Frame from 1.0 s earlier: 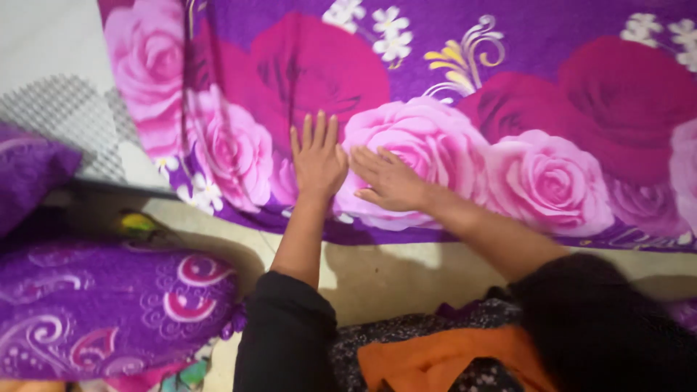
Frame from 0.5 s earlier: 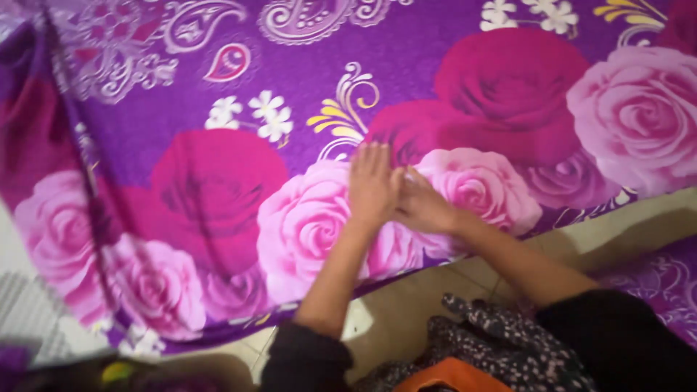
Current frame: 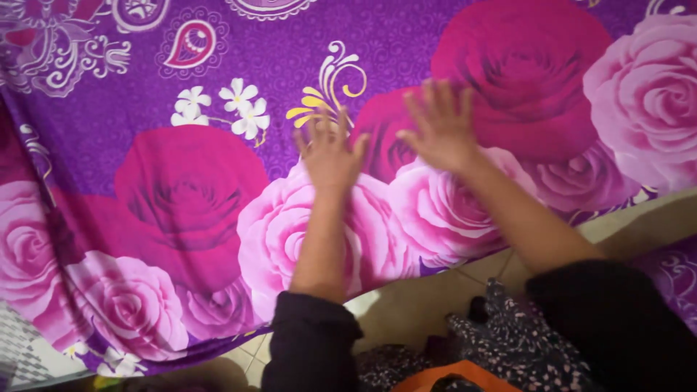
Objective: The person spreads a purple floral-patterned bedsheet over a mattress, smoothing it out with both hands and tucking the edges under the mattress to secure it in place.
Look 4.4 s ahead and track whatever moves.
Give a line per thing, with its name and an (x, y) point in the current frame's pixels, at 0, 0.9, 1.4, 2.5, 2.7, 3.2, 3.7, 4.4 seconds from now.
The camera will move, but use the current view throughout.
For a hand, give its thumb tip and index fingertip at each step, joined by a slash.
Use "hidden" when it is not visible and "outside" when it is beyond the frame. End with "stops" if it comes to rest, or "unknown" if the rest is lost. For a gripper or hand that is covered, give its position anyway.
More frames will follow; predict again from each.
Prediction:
purple floral bedsheet: (348, 142) (220, 188) (156, 159) (139, 17) stops
left hand: (365, 137)/(340, 107) (253, 218)/(226, 197) (250, 228)/(224, 204) (258, 258)/(255, 247) (190, 375)/(186, 351) unknown
right hand: (397, 131)/(410, 88) (267, 230)/(245, 197) (269, 235)/(247, 204) (281, 271)/(268, 251) (261, 350)/(244, 339) unknown

